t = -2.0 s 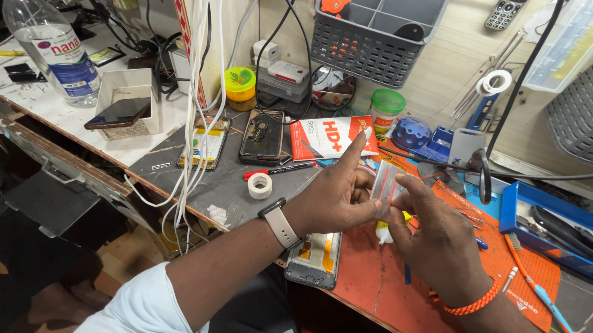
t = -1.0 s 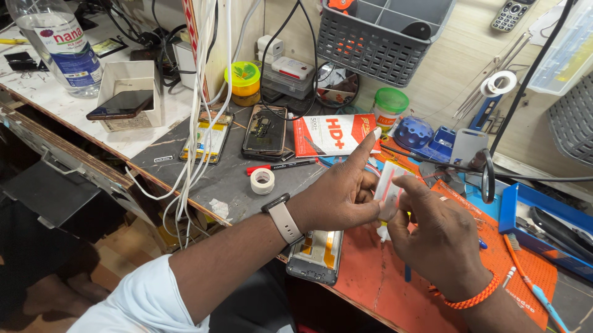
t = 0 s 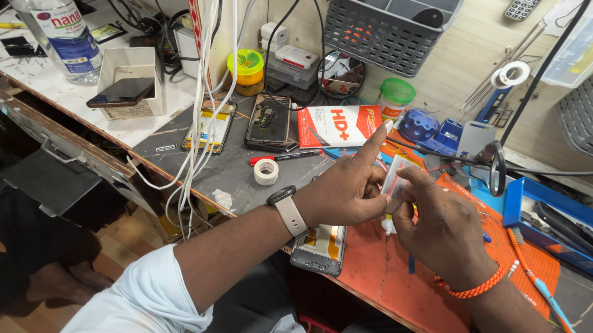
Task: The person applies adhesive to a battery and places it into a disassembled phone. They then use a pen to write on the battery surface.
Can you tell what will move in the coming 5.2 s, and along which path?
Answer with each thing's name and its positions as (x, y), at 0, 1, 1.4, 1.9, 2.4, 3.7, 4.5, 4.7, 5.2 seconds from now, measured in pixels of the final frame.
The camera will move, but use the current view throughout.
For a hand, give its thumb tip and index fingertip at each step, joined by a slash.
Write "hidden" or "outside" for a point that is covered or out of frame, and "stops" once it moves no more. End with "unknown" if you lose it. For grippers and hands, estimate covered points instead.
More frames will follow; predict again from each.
left hand: (387, 204)/(380, 121) (379, 187)/(367, 118) (379, 187)/(367, 119) (380, 188)/(368, 118) (380, 190)/(370, 118) (386, 198)/(379, 120) (379, 180)/(373, 126) (383, 185)/(379, 130) (386, 193)/(385, 131)
right hand: (400, 203)/(404, 169) (406, 193)/(412, 178) (406, 193)/(411, 177) (405, 194)/(410, 178) (403, 194)/(409, 181) (401, 201)/(408, 205) (414, 197)/(419, 181) (411, 190)/(423, 185) (398, 198)/(407, 188)

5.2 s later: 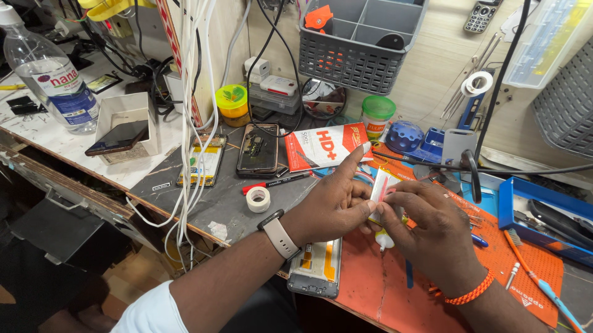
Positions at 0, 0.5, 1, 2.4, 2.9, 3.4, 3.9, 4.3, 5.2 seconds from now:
left hand: (370, 207)/(363, 148) (370, 204)/(366, 147) (370, 208)/(362, 149) (381, 230)/(378, 150) (381, 226)/(378, 150) (381, 229)/(378, 148) (379, 230)/(378, 149) (382, 228)/(385, 153) (384, 235)/(401, 175)
right hand: (381, 210)/(388, 200) (381, 210)/(388, 200) (382, 214)/(389, 203) (390, 210)/(391, 202) (388, 214)/(392, 204) (389, 213)/(391, 205) (390, 213)/(392, 203) (389, 218)/(392, 207) (393, 215)/(393, 200)

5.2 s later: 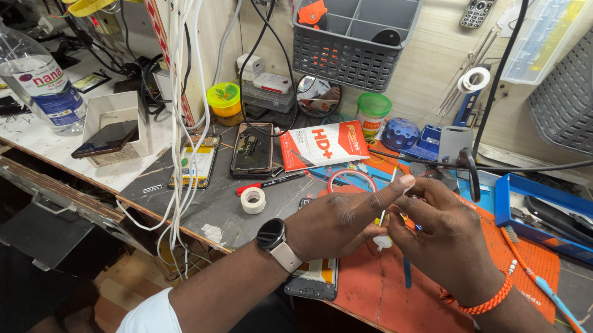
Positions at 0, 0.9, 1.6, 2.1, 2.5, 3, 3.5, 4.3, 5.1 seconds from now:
left hand: (383, 237)/(401, 176) (386, 244)/(403, 179) (385, 240)/(397, 173) (386, 243)/(405, 180) (384, 243)/(403, 178) (384, 242)/(395, 167) (384, 241)/(405, 174) (362, 206)/(361, 137) (362, 195)/(354, 138)
right hand: (392, 216)/(392, 201) (392, 216)/(393, 205) (391, 220)/(393, 207) (391, 220)/(391, 208) (390, 217)/(389, 204) (389, 219)/(391, 204) (388, 220)/(388, 205) (396, 208)/(405, 183) (401, 208)/(404, 186)

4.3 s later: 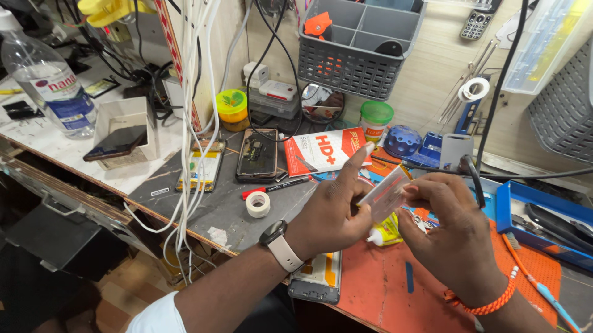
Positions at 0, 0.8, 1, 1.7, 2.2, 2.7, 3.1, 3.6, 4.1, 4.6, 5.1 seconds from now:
silver phone battery with yellow edges: (385, 195) (386, 199) (390, 200) (391, 202) (386, 202) (385, 203) (390, 203) (386, 203) (402, 209) (399, 211) (399, 215)
left hand: (365, 211)/(364, 143) (365, 200)/(358, 144) (369, 204)/(356, 143) (369, 204)/(359, 146) (362, 203)/(359, 148) (365, 204)/(354, 148) (363, 198)/(357, 149) (363, 203)/(355, 150) (385, 228)/(398, 193) (389, 232)/(399, 194) (390, 232)/(407, 194)
right hand: (398, 213)/(407, 188) (404, 213)/(407, 192) (409, 213)/(409, 194) (409, 214)/(415, 192) (406, 216)/(408, 198) (404, 214)/(404, 200) (408, 211)/(403, 193) (407, 210)/(399, 196) (420, 209)/(421, 190) (410, 208)/(417, 195) (409, 211)/(411, 199)

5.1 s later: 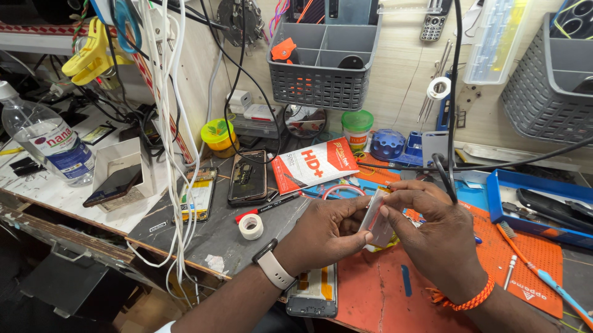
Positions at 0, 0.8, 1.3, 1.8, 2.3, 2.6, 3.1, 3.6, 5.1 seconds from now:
silver phone battery with yellow edges: (377, 218) (378, 220) (377, 219) (369, 212) (357, 214) (355, 215) (355, 216) (354, 217) (362, 218)
left hand: (369, 237)/(382, 197) (370, 239)/(383, 199) (368, 239)/(380, 199) (350, 217)/(360, 192) (362, 213)/(365, 207) (362, 215)/(366, 211) (361, 217)/(366, 214) (363, 219)/(365, 214) (354, 218)/(363, 206)
right hand: (386, 213)/(387, 202) (387, 214)/(385, 202) (385, 213)/(386, 201) (385, 208)/(390, 189) (373, 224)/(375, 214) (371, 226)/(374, 218) (369, 230)/(372, 220) (368, 230)/(372, 219) (374, 217)/(382, 205)

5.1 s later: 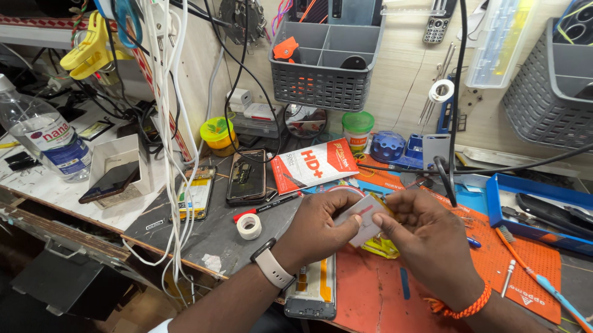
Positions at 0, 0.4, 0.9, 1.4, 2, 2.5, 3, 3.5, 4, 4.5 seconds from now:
silver phone battery with yellow edges: (365, 219) (370, 218) (374, 209) (379, 213) (383, 216) (380, 222) (379, 225) (381, 221) (350, 188) (366, 204)
left hand: (357, 220)/(366, 208) (363, 212)/(384, 208) (369, 225)/(390, 203) (372, 226)/(393, 199) (380, 235)/(396, 200) (384, 242)/(398, 201) (385, 248)/(401, 219) (383, 242)/(397, 204) (328, 181)/(359, 183) (341, 182)/(370, 192)
right hand: (377, 219)/(385, 207) (385, 214)/(394, 207) (386, 218)/(393, 208) (389, 222)/(394, 214) (396, 222)/(398, 220) (395, 221)/(397, 217) (397, 220)/(401, 222) (400, 223)/(403, 221) (377, 279)/(382, 271) (374, 220)/(365, 221)

